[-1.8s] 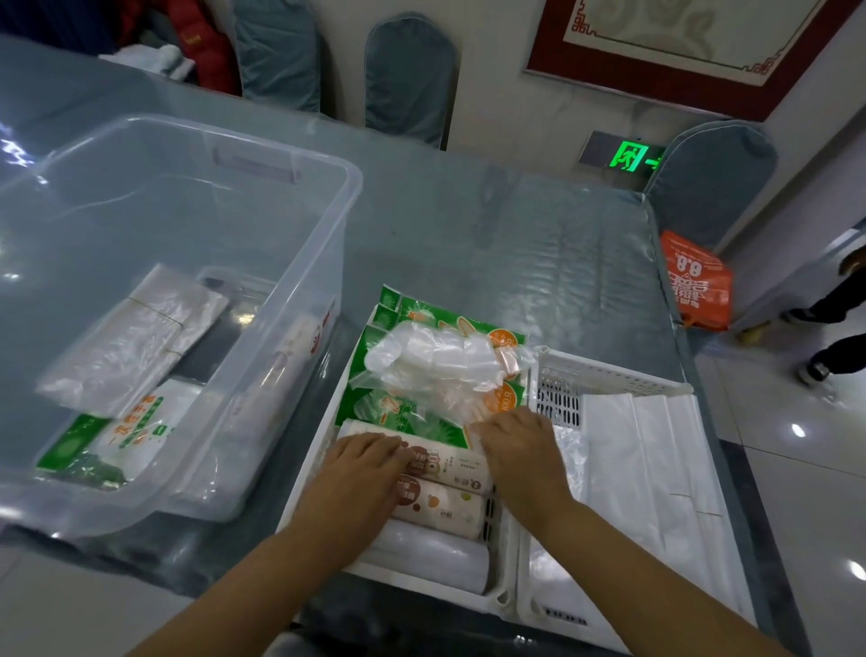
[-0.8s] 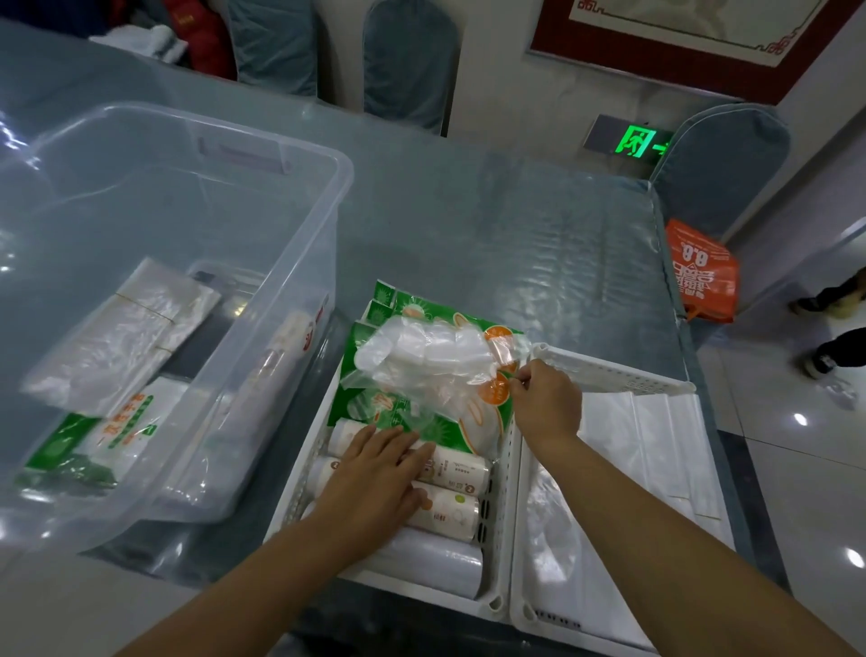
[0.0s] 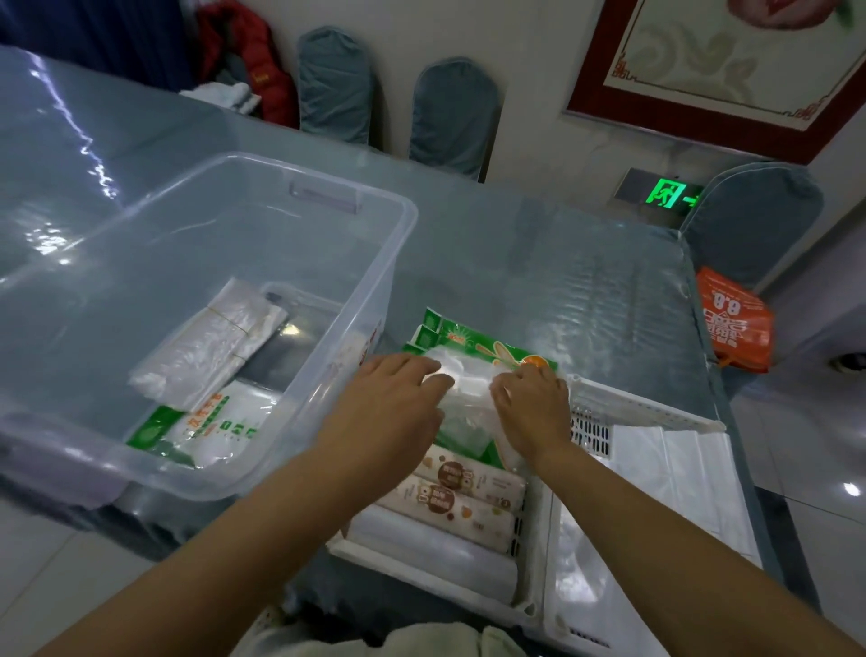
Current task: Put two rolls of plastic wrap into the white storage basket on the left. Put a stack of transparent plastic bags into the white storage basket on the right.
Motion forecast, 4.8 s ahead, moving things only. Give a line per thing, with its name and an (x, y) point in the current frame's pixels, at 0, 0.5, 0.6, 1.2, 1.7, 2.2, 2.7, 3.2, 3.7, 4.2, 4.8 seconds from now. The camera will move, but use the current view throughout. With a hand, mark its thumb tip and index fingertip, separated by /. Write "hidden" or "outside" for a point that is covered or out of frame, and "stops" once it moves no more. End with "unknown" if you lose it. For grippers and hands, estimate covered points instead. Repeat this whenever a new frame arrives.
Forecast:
stack of transparent plastic bags: (210, 343) (210, 343) (210, 343) (210, 343) (207, 342) (219, 314) (253, 219) (454, 302) (761, 503) (761, 548) (636, 540)
transparent plastic storage box: (210, 325) (210, 325) (210, 325) (267, 352) (299, 361) (321, 365) (312, 342) stops
left hand: (445, 401)/(458, 362) (151, 260)/(178, 242) (117, 259)/(143, 240) (79, 259)/(114, 251) (77, 258)/(111, 255) (85, 263)/(116, 255) (227, 223)/(231, 201) (433, 287)/(426, 280) (606, 516)/(638, 519) (608, 542)/(630, 549) (570, 522)/(593, 535)
right hand: (500, 378)/(499, 388) (278, 229)/(282, 253) (226, 246)/(238, 264) (245, 349)/(257, 353) (182, 330)/(212, 345) (214, 301)/(235, 306) (261, 204)/(283, 204) (456, 308)/(475, 300) (779, 501)/(803, 501) (782, 552)/(804, 547) (617, 533)/(634, 529)

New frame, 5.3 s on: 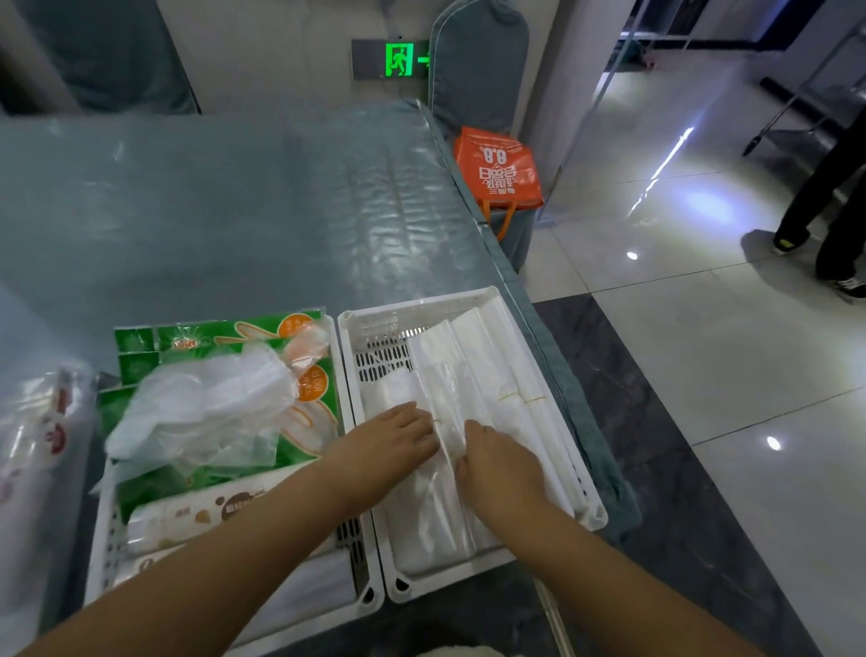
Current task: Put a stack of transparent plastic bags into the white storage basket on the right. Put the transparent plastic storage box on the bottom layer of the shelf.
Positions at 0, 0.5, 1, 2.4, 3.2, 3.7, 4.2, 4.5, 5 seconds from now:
stack of transparent plastic bags: (447, 454) (459, 457) (466, 455) (446, 446) (459, 410) (456, 410) (419, 433) stops
transparent plastic storage box: (38, 461) (38, 461) (38, 461) (38, 461) (38, 461) (38, 461) (38, 461) (38, 461) outside
crumpled clear plastic gloves: (210, 404) (210, 404) (210, 404) (210, 404) (210, 404) (210, 404) (210, 404) (180, 413) (161, 445)
left hand: (401, 470)/(432, 453) (404, 445)/(451, 424) (430, 455)/(447, 456) (415, 506)/(440, 484) (510, 480)/(542, 435) (495, 472)/(528, 435) (185, 394)/(195, 356) outside outside
right hand: (462, 448)/(463, 441) (499, 462)/(495, 439) (492, 454)/(496, 464) (450, 456)/(461, 469) (539, 395)/(527, 379) (517, 390)/(514, 369) (306, 344)/(296, 348) (190, 411)/(162, 378) (176, 459)/(173, 417)

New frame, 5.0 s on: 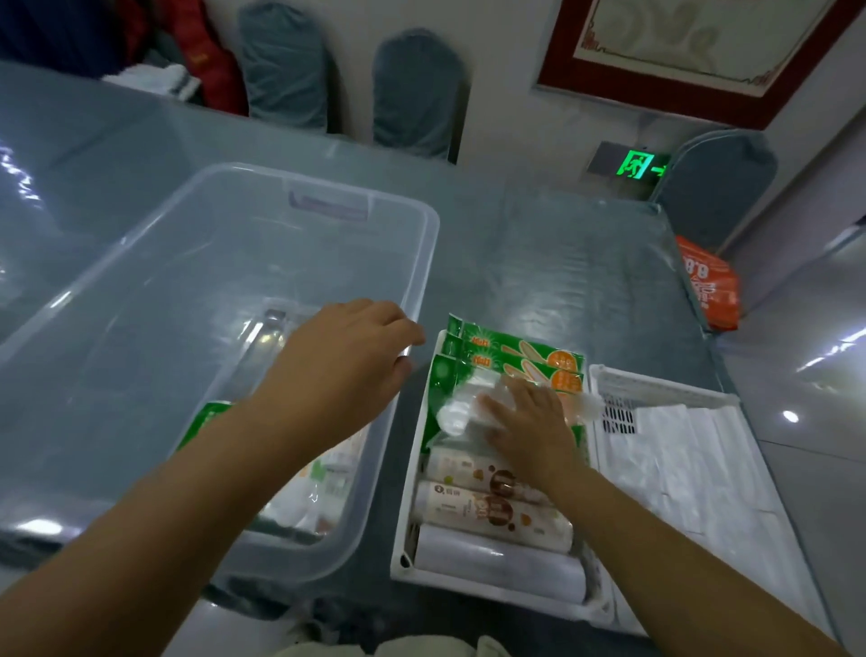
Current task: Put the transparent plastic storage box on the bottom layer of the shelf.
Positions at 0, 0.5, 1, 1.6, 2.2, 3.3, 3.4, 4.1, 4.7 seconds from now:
transparent plastic storage box: (223, 366) (226, 372) (232, 374) (225, 376) (222, 380) (198, 295) (274, 354) hidden outside
crumpled clear plastic gloves: (494, 413) (497, 422) (497, 422) (501, 422) (512, 431) (512, 431) (512, 431) (512, 431) hidden
left hand: (409, 351)/(425, 333) (410, 344)/(416, 324) (405, 343)/(409, 324) (394, 346)/(397, 327) (258, 311)/(271, 292) outside (25, 197)/(33, 51) unknown
right hand: (484, 427)/(483, 396) (464, 356)/(475, 323) (462, 376)/(461, 348) (461, 435)/(473, 378) (456, 343)/(453, 362) (488, 327)/(495, 342) (595, 378)/(593, 375) unknown

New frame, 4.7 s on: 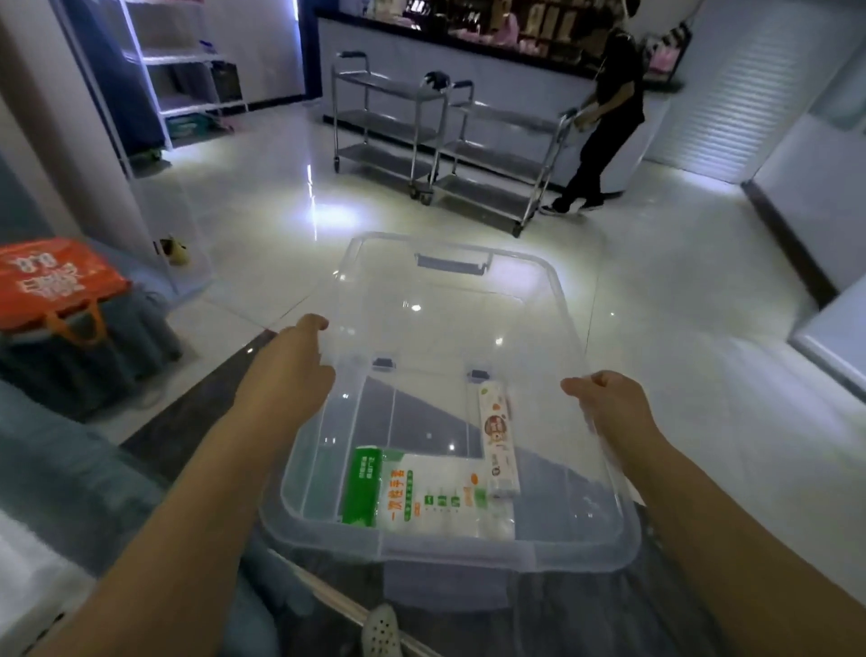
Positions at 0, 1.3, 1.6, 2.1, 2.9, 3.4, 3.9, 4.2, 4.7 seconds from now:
transparent plastic storage box: (447, 420) (370, 185) (344, 150) (323, 116) (263, 71) (246, 56) (217, 44) (208, 35) (207, 39)
left hand: (323, 365)/(321, 317) (323, 188)/(319, 182) (302, 148)/(296, 148) (290, 115)/(281, 114) (235, 71)/(229, 71) (224, 60)/(221, 55) (197, 46)/(192, 46) (188, 38)/(184, 37) (191, 42)/(186, 43)
right hand: (565, 376)/(572, 392) (402, 172)/(404, 173) (375, 137)/(375, 139) (350, 112)/(351, 115) (288, 72)/(290, 72) (269, 62)/(271, 60) (238, 46)/(240, 47) (229, 39)/(231, 40) (224, 43)/(227, 44)

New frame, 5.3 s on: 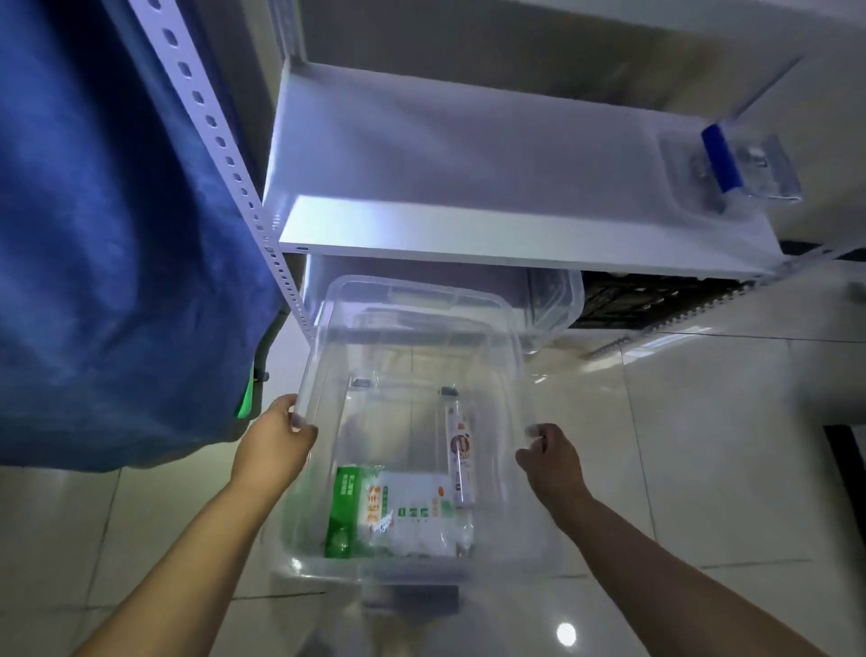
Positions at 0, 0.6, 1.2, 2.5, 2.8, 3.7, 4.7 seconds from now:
transparent plastic storage box: (417, 436) (403, 327) (406, 313) (398, 313) (398, 313) (398, 318) (386, 283)
transparent box lid: (555, 305) (555, 305) (555, 305) (487, 336) (468, 337) (403, 323) (389, 290)
left hand: (306, 424)/(298, 396) (320, 329)/(316, 310) (324, 342)/(322, 334) (460, 303)/(437, 294) (404, 328)/(399, 315) (317, 357)/(317, 353) (324, 285)/(317, 278)
right hand: (523, 457)/(525, 437) (482, 335)/(481, 323) (475, 326)/(481, 334) (459, 334)/(460, 340) (483, 363)/(478, 383) (468, 362)/(479, 367) (454, 286)/(455, 298)

